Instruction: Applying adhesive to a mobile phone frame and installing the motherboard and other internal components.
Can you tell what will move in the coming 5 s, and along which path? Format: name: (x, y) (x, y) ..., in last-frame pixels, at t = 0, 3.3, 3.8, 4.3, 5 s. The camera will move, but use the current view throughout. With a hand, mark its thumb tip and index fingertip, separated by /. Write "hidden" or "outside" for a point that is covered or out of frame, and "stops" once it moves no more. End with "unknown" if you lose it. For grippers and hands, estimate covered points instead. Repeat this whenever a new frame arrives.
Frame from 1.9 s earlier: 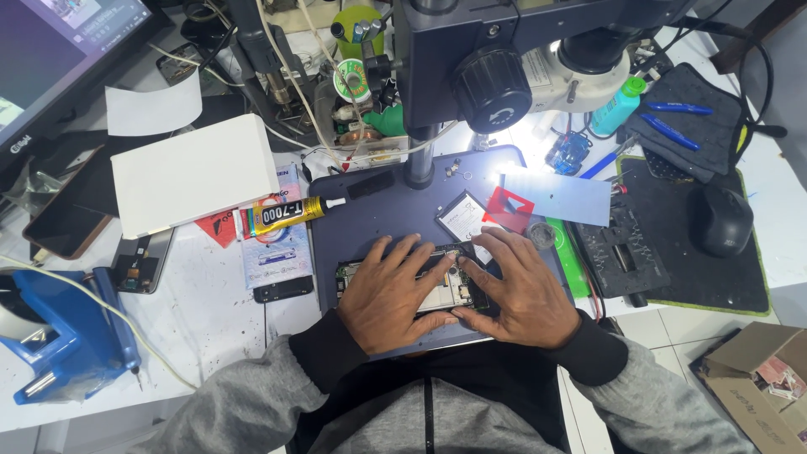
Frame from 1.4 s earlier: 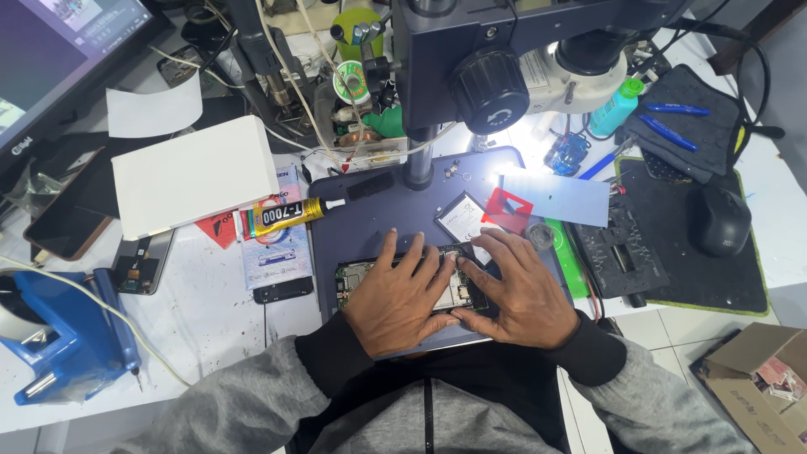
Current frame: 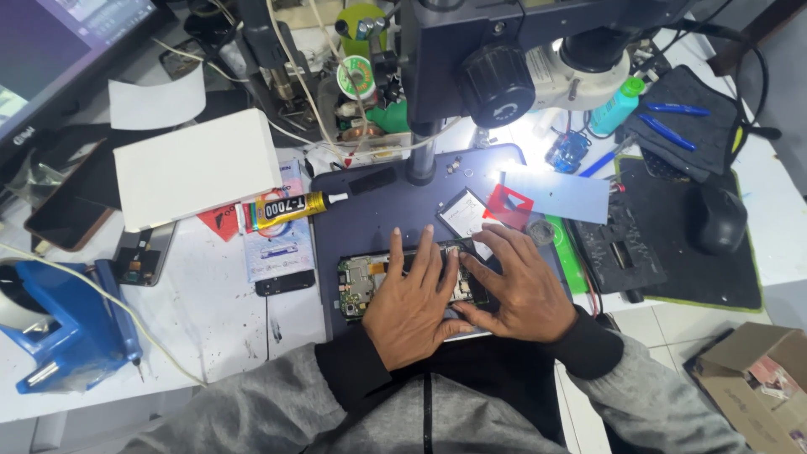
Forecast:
opened phone frame with circuit boards: (414, 281) (414, 281) (414, 281) (379, 268) (370, 241)

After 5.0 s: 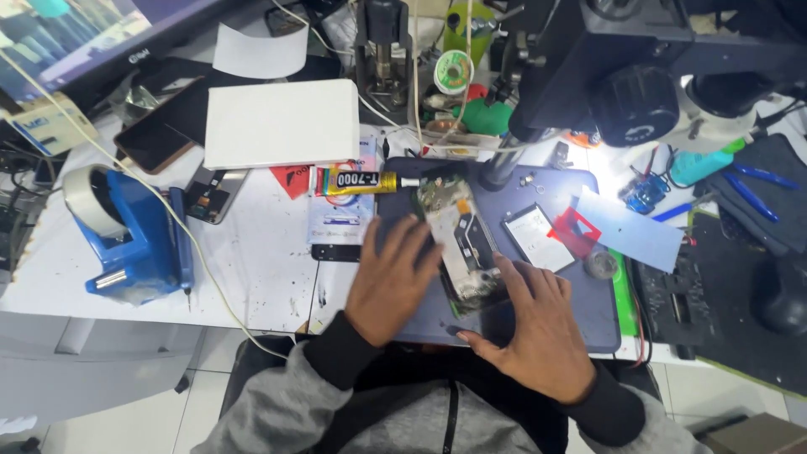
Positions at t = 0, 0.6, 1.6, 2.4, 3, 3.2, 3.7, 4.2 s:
left hand: (430, 260)/(434, 237) (478, 304)/(475, 275) stops
right hand: (462, 332)/(493, 258) (482, 314)/(489, 268) (475, 307)/(484, 277) stops

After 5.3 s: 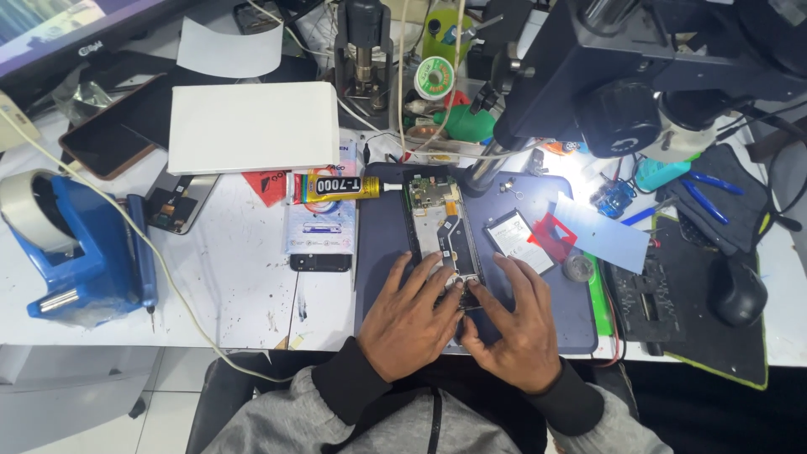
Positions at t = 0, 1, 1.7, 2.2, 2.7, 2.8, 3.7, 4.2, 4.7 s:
left hand: (463, 311)/(457, 282) (463, 309)/(457, 281) (464, 308)/(458, 281) (461, 307)/(459, 285) (464, 309)/(458, 282) (464, 309)/(459, 282) (462, 309)/(457, 282) (465, 309)/(460, 282) (451, 306)/(471, 254)
right hand: (466, 312)/(472, 281) (471, 314)/(473, 284) (470, 317)/(474, 277) (460, 318)/(468, 279) (469, 322)/(475, 279) (469, 321)/(476, 276) (456, 331)/(469, 279) (469, 333)/(480, 280) (447, 307)/(480, 231)

